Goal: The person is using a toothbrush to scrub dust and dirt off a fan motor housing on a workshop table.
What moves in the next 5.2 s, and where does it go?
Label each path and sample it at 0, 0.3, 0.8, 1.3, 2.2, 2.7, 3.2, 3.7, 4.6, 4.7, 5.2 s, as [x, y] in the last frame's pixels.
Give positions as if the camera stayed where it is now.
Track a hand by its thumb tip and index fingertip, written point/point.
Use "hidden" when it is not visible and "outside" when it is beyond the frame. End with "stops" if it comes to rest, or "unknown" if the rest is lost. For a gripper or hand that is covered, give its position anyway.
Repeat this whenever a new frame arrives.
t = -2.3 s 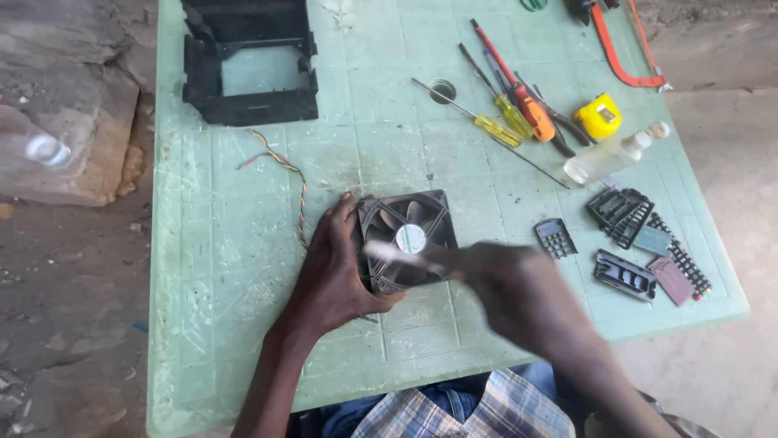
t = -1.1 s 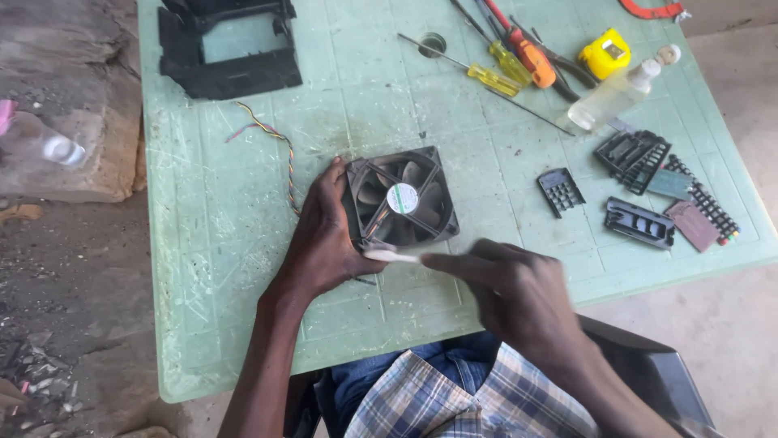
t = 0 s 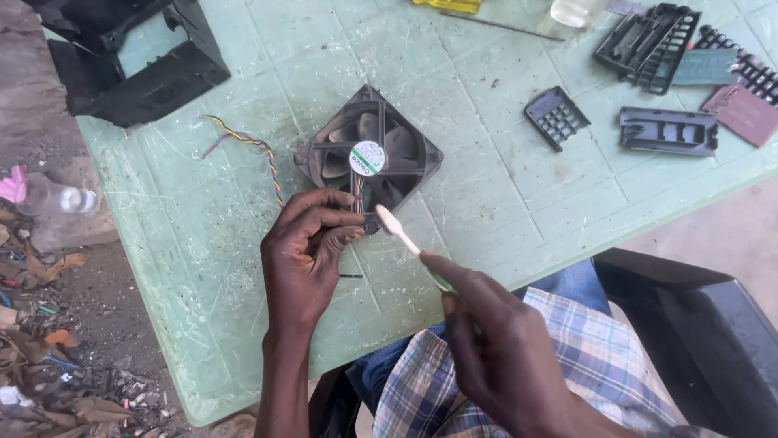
black computer fan: [368, 158] [371, 159] [369, 159] [372, 152] [375, 157] [384, 158] [394, 148] [401, 112] [388, 148] [391, 149] [422, 164]
white and green toothbrush: [411, 246] [409, 246] [387, 284] [383, 302] [555, 154] [630, 136] [636, 136] [652, 139] [383, 106] [409, 133] [436, 143]
left hand: [356, 219]/[361, 216] [352, 216]/[365, 217] [355, 217]/[362, 217] [354, 210]/[361, 214] [363, 225]/[365, 209] [271, 212]/[304, 240] [471, 209]/[360, 90] [464, 187]/[328, 53] [449, 197]/[330, 103] [455, 198]/[328, 102] [477, 206]/[353, 108]
right hand: [446, 305]/[425, 255] [447, 323]/[427, 262] [434, 369]/[399, 299] [433, 378]/[404, 314] [594, 221]/[583, 179] [672, 197]/[648, 161] [679, 191]/[658, 156] [694, 195]/[672, 158] [439, 148]/[408, 140] [481, 177]/[468, 190] [519, 179]/[478, 176]

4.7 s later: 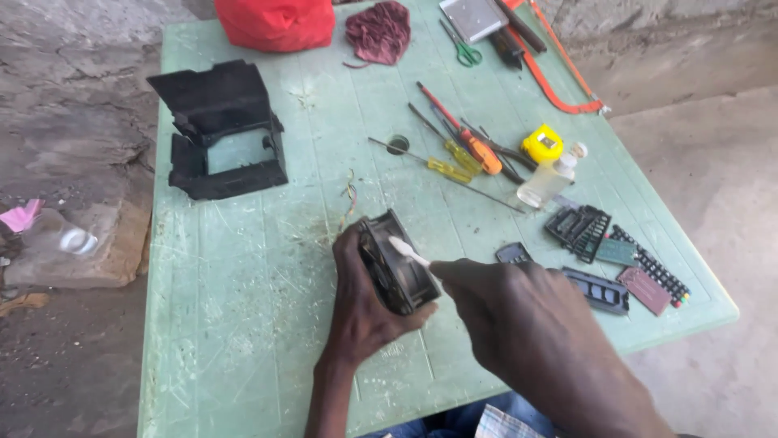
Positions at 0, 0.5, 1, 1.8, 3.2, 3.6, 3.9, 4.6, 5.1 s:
black computer fan: [396, 263] [417, 277] [428, 283] [449, 295] [405, 268] [411, 270] [406, 275] [447, 327] [430, 268]
white and green toothbrush: [415, 255] [432, 265] [453, 274] [472, 293] [454, 314] [474, 290] [469, 277] [491, 305] [498, 252]
left hand: [436, 307]/[362, 224] [451, 317]/[380, 232] [454, 321]/[394, 239] [472, 320]/[426, 251] [437, 311]/[366, 233] [445, 292]/[370, 237] [469, 302]/[352, 256] [438, 349]/[432, 300] [421, 293]/[404, 260]
right hand: [457, 293]/[447, 300] [479, 297]/[455, 291] [494, 326]/[466, 296] [543, 371]/[499, 310] [500, 353]/[473, 325] [523, 336]/[499, 305] [449, 333]/[464, 272] [482, 363]/[476, 302] [524, 293]/[498, 245]

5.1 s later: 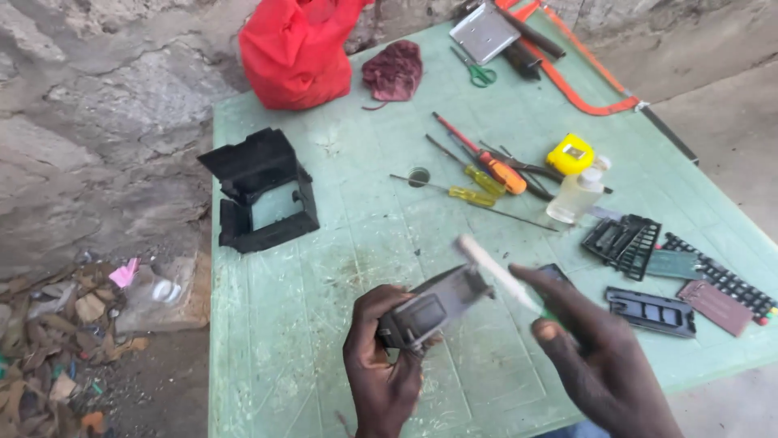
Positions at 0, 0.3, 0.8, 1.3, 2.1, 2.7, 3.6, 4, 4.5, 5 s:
black computer fan: [434, 307] [431, 299] [434, 299] [427, 302] [429, 286] [443, 292] [435, 290] [432, 286] [427, 285] [409, 308]
white and green toothbrush: [508, 281] [484, 306] [434, 339] [505, 273] [466, 288] [477, 288] [480, 299] [464, 272] [457, 272] [518, 275]
left hand: [424, 334]/[410, 300] [440, 323]/[414, 282] [435, 335]/[417, 298] [443, 324]/[410, 305] [442, 331]/[427, 301] [465, 341]/[444, 305] [455, 338]/[432, 306] [440, 331]/[428, 301] [437, 327]/[424, 302] [434, 329]/[404, 289]
right hand: [536, 325]/[512, 273] [522, 339]/[506, 323] [478, 382]/[463, 358] [540, 315]/[528, 287] [505, 352]/[477, 308] [538, 342]/[499, 308] [529, 331]/[495, 308] [505, 313]/[476, 284] [494, 313]/[468, 288] [579, 304]/[554, 284]

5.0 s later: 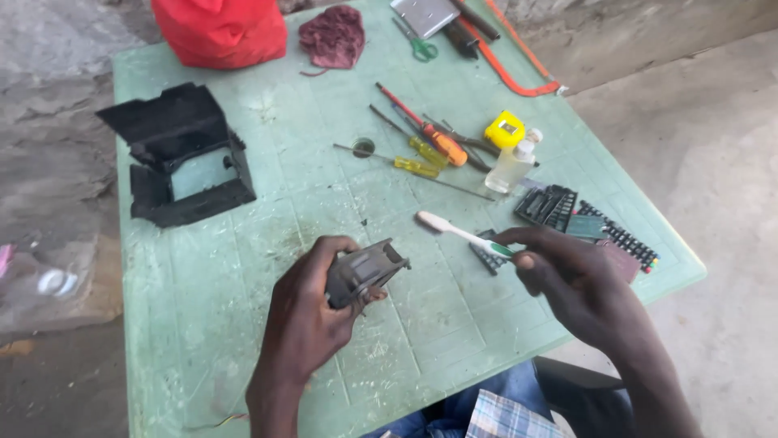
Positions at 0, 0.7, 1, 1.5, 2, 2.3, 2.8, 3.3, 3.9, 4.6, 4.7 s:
black computer fan: [362, 274] [354, 296] [360, 307] [370, 318] [362, 316] [368, 312] [357, 311] [359, 313] [353, 310] [340, 329] [342, 340]
white and green toothbrush: [467, 236] [422, 273] [425, 288] [432, 305] [425, 276] [427, 289] [428, 280] [438, 286] [418, 284] [458, 250] [450, 283]
left hand: [387, 292]/[356, 255] [360, 314]/[350, 272] [368, 324]/[361, 276] [385, 339]/[376, 294] [357, 336]/[360, 289] [366, 327]/[368, 284] [332, 338]/[356, 290] [366, 330]/[361, 291] [356, 329]/[353, 290] [316, 365]/[322, 318] [316, 380]/[318, 332]
right hand: [520, 258]/[497, 243] [460, 279]/[447, 268] [460, 277]/[479, 298] [473, 285]/[464, 300] [452, 273]/[451, 271] [470, 296]/[479, 300] [447, 251]/[488, 282] [454, 269]/[480, 306] [468, 285]/[453, 271] [500, 247]/[500, 282] [500, 283]/[484, 286]

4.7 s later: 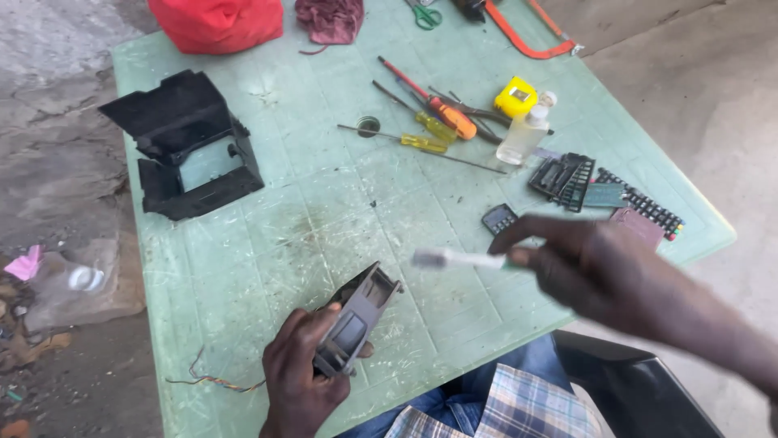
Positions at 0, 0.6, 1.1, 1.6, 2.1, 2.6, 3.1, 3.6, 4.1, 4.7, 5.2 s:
black computer fan: [357, 319] [369, 313] [366, 314] [345, 310] [355, 304] [337, 301] [350, 298] [350, 295] [373, 257] stops
white and green toothbrush: [464, 259] [427, 286] [429, 286] [417, 268] [384, 262] [416, 312] [441, 241] [361, 225] [409, 233] [420, 277] [419, 287]
left hand: [334, 358]/[333, 312] [356, 362]/[371, 313] [352, 353]/[380, 310] [325, 349]/[326, 305] [355, 324]/[344, 300] [326, 347]/[316, 301] [354, 331]/[331, 285] [399, 362]/[329, 279] [391, 293]/[370, 234] [397, 279]/[375, 238] [394, 264]/[375, 241]
right hand: [516, 258]/[499, 261] [457, 285]/[479, 295] [497, 263]/[448, 265] [465, 272]/[445, 262] [432, 257]/[452, 282] [463, 314]/[433, 313] [441, 273]/[416, 257] [352, 273]/[339, 248] [414, 265]/[406, 244] [448, 294]/[433, 278] [447, 301]/[429, 288]

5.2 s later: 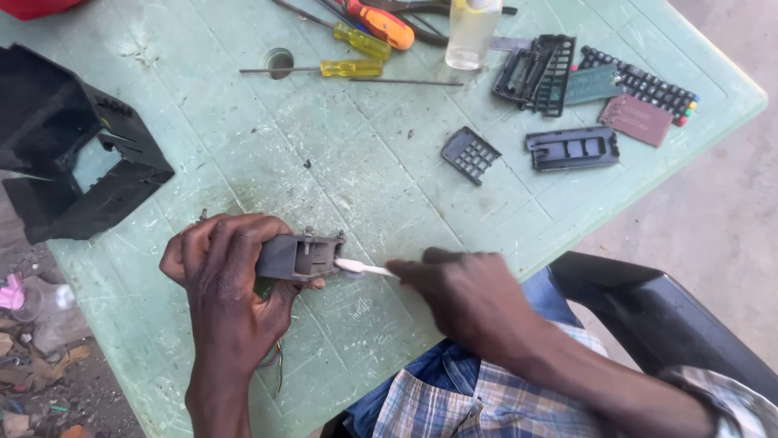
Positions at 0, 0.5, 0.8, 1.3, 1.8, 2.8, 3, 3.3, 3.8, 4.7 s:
black computer fan: [289, 257] [268, 268] [253, 258] [252, 281] [269, 273] [276, 265] [254, 258] [208, 267] [201, 271] [242, 276]
white and green toothbrush: [370, 269] [373, 268] [338, 258] [344, 271] [351, 259] [348, 271] [387, 260] [386, 263] [264, 300] [310, 195]
left hand: [319, 262]/[290, 238] [284, 295]/[248, 246] [268, 292]/[240, 236] [304, 308]/[277, 257] [315, 301]/[288, 248] [316, 292]/[286, 243] [262, 279]/[245, 232] [139, 272]/[159, 244] [131, 274]/[154, 259] [195, 335]/[205, 303]
right hand: [404, 277]/[382, 266] [421, 280]/[393, 266] [417, 290]/[362, 256] [376, 271]/[358, 266] [415, 272]/[367, 262] [391, 278]/[362, 270] [439, 277]/[412, 258] [431, 289]/[405, 262] [321, 316]/[284, 301] [280, 235]/[268, 206]

